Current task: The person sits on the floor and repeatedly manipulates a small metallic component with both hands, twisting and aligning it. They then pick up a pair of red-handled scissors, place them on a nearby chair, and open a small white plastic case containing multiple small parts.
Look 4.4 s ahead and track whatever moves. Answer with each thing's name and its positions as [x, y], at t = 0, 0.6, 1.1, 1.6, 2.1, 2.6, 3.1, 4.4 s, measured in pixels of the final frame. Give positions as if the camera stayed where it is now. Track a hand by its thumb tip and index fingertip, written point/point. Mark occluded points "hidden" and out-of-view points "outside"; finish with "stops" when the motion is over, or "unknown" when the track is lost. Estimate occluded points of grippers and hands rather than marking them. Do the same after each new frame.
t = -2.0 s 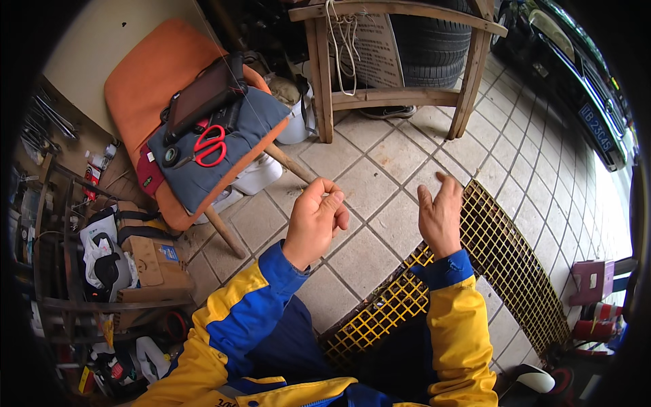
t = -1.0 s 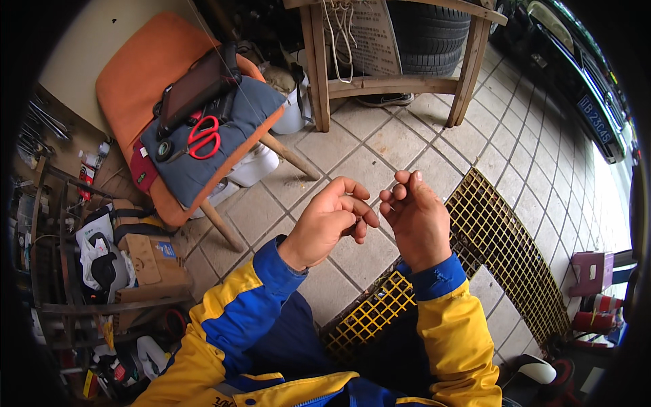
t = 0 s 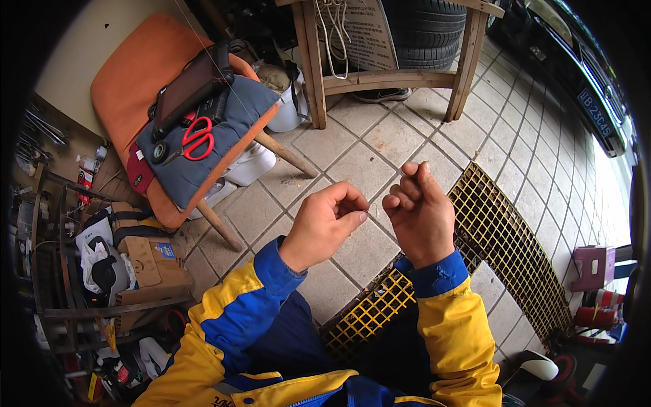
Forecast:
thin fishing line with small dark metal sinker: [367, 211] [366, 203] [364, 200] [362, 197] [368, 207] [372, 207] [367, 206] [362, 214]
left hand: [365, 215]/[365, 208] [363, 208]/[362, 198] [358, 205]/[359, 193] [356, 201]/[353, 188] [361, 212]/[360, 209] [367, 217]/[371, 210] [365, 218]/[364, 219] [358, 212]/[364, 204]
right hand: [427, 163]/[406, 169] [393, 188]/[384, 169] [380, 187]/[377, 176] [375, 184]/[366, 182] [378, 185]/[371, 191] [386, 179]/[378, 185] [369, 183]/[362, 186] [373, 208]/[370, 215]

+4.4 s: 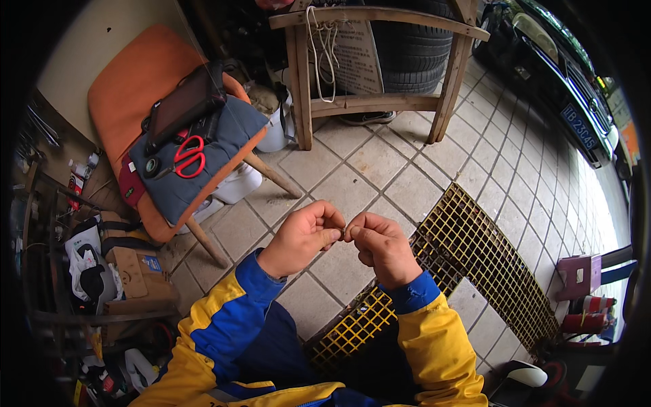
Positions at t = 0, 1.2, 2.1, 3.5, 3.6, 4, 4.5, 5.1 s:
thin fishing line with small dark metal sinker: [343, 235] [323, 236] [349, 236] [354, 212] [353, 206] [359, 214] [365, 212] [345, 206]
left hand: [339, 233]/[345, 226] [329, 233]/[329, 230] [341, 234]/[339, 234] [349, 211]/[352, 209] [346, 207]/[350, 203] [353, 222]/[358, 212] [354, 217]/[360, 210] [338, 189]/[344, 191]
right hand: [353, 230]/[351, 236] [344, 238]/[344, 238] [360, 234]/[355, 241] [365, 204]/[359, 212] [365, 198]/[360, 205] [375, 192]/[367, 197] [383, 198]/[375, 200] [365, 213]/[359, 216]

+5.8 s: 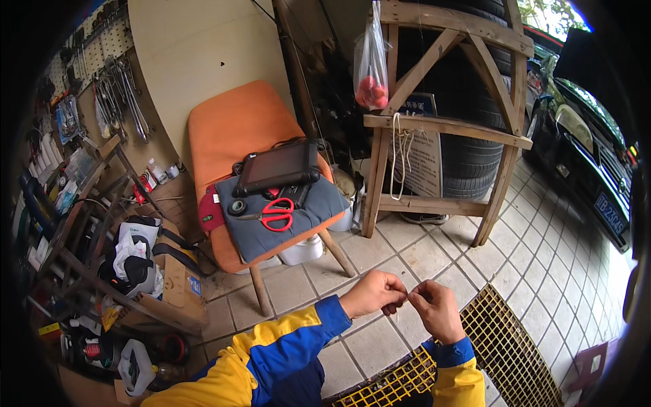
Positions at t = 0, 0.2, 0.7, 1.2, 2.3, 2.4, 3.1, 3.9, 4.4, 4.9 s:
thin fishing line with small dark metal sinker: [406, 297] [407, 298] [405, 293] [401, 295] [401, 302] [404, 305] stops
right hand: [411, 297]/[414, 300] [411, 293]/[415, 295] [414, 290]/[408, 293] [404, 298]/[403, 297] [421, 298]/[419, 279] [410, 306]/[403, 285] [405, 304]/[403, 302] [402, 303]/[402, 305] [405, 300]/[403, 303] [408, 296]/[404, 300]

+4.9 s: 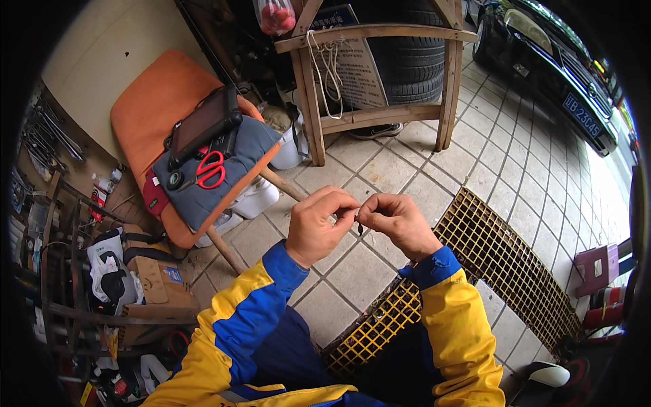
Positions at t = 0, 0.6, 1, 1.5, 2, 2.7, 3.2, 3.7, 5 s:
left hand: [350, 208]/[354, 204] [351, 207]/[356, 203] [352, 207]/[354, 201] [354, 205]/[355, 197] [358, 214]/[363, 206] [359, 223]/[361, 219] [354, 213]/[358, 210] [358, 216]/[360, 215] [358, 219]/[360, 222]
right hand: [362, 215]/[360, 220] [362, 207]/[354, 211] [361, 207]/[358, 211] [369, 201]/[368, 200] [373, 204]/[373, 206] [372, 212]/[372, 215] [374, 212]/[374, 215] [372, 215]/[373, 216] [372, 218]/[372, 219]

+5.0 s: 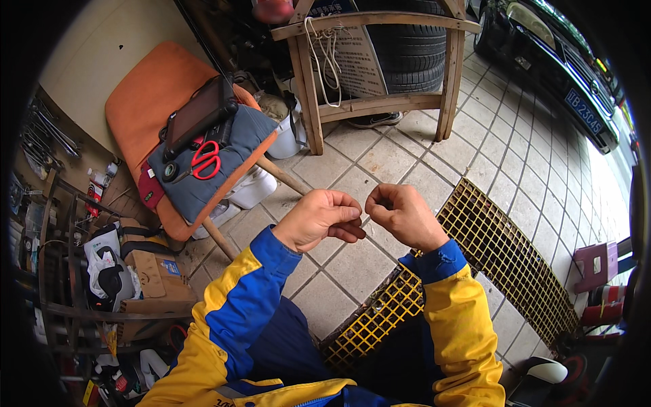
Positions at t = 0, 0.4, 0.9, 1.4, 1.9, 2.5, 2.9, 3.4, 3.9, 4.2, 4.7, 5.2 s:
thin fishing line with small dark metal sinker: [363, 222] [361, 220] [356, 214] [360, 221] [366, 225] [369, 221] [359, 209] [368, 213] [378, 221] [378, 223] [357, 204] [353, 208]
left hand: [357, 210]/[359, 213] [354, 206]/[356, 202] [351, 204]/[352, 197] [348, 199]/[352, 194] [350, 205]/[355, 199] [351, 202]/[354, 196] [350, 200]/[351, 191] [354, 202]/[354, 193] [351, 208]/[357, 203] [351, 207]/[358, 203] [349, 200]/[351, 195] [347, 195]/[347, 188]
right hand: [371, 209]/[372, 209] [369, 219]/[369, 217] [360, 215]/[357, 206] [358, 206]/[355, 206] [367, 196]/[358, 201] [364, 202]/[357, 206] [362, 206]/[359, 206] [367, 196]/[360, 205] [363, 202]/[358, 209] [363, 204]/[359, 211] [359, 202]/[358, 205] [364, 194]/[358, 195]

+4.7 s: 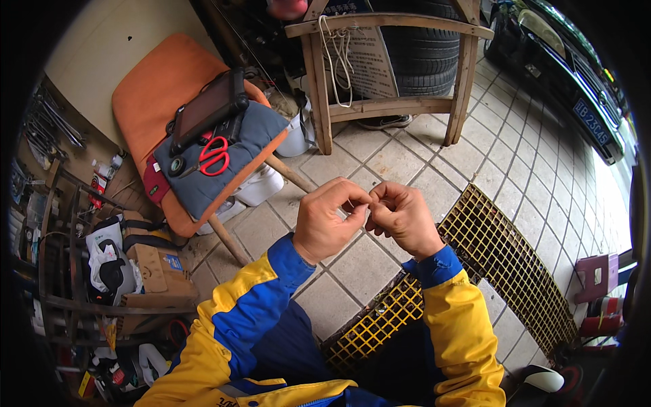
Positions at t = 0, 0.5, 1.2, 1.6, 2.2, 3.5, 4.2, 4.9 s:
thin fishing line with small dark metal sinker: [369, 208] [364, 211] [365, 213] [368, 238] [382, 222] [380, 219] [373, 213] [372, 215]
left hand: [361, 203]/[364, 198] [359, 198]/[359, 191] [364, 203]/[365, 194] [370, 214]/[371, 209] [382, 222]/[383, 215] [373, 212]/[376, 215] [364, 199]/[371, 201] [354, 187]/[361, 191]
right hand: [370, 205]/[370, 209] [377, 197]/[369, 198] [387, 199]/[384, 202] [402, 192]/[398, 188] [395, 220]/[386, 206] [394, 217]/[389, 208] [398, 213]/[393, 221] [395, 214]/[392, 222]

